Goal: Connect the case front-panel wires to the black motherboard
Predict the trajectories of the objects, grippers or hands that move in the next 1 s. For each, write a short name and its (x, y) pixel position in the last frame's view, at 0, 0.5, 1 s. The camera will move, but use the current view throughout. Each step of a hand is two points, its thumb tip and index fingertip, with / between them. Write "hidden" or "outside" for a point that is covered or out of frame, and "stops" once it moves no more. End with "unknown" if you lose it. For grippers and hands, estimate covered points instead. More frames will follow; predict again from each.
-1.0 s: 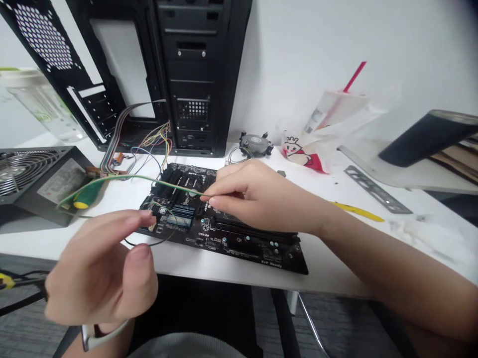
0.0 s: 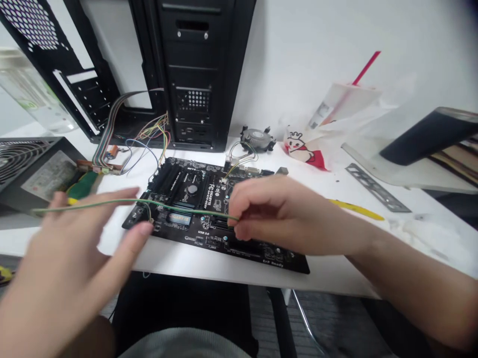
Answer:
green and yellow wire: (127, 202) (163, 258) (180, 293)
right hand: (235, 225)/(239, 232) (233, 232)/(236, 233) (236, 229)/(232, 239)

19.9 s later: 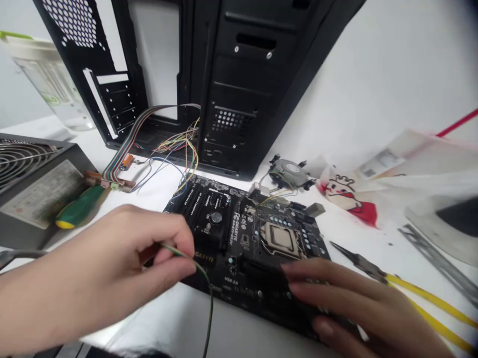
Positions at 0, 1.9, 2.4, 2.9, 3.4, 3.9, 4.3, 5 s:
green and yellow wire: (208, 288) hidden hidden (292, 200) hidden (337, 89) (311, 93) (140, 255)

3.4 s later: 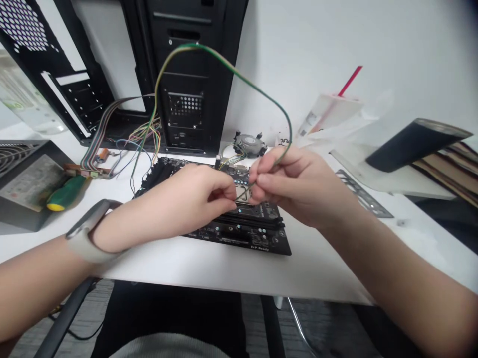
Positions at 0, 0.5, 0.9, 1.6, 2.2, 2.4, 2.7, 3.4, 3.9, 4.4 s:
green and yellow wire: (198, 47) (210, 74) (199, 78) (116, 203) (136, 257) (139, 270) (139, 268) (143, 272) (152, 274) (172, 285)
left hand: (229, 202)/(223, 212) (239, 215)/(226, 218) (237, 209)/(228, 214) (213, 206)/(213, 207) (213, 214)/(213, 220) (213, 213)/(214, 221) (214, 212)/(215, 220) (216, 213)/(212, 221) (213, 211)/(209, 220) (211, 211)/(209, 219)
right hand: (247, 186)/(258, 176) (249, 185)/(254, 174) (237, 202)/(235, 188) (236, 212)/(227, 208) (242, 207)/(244, 210) stops

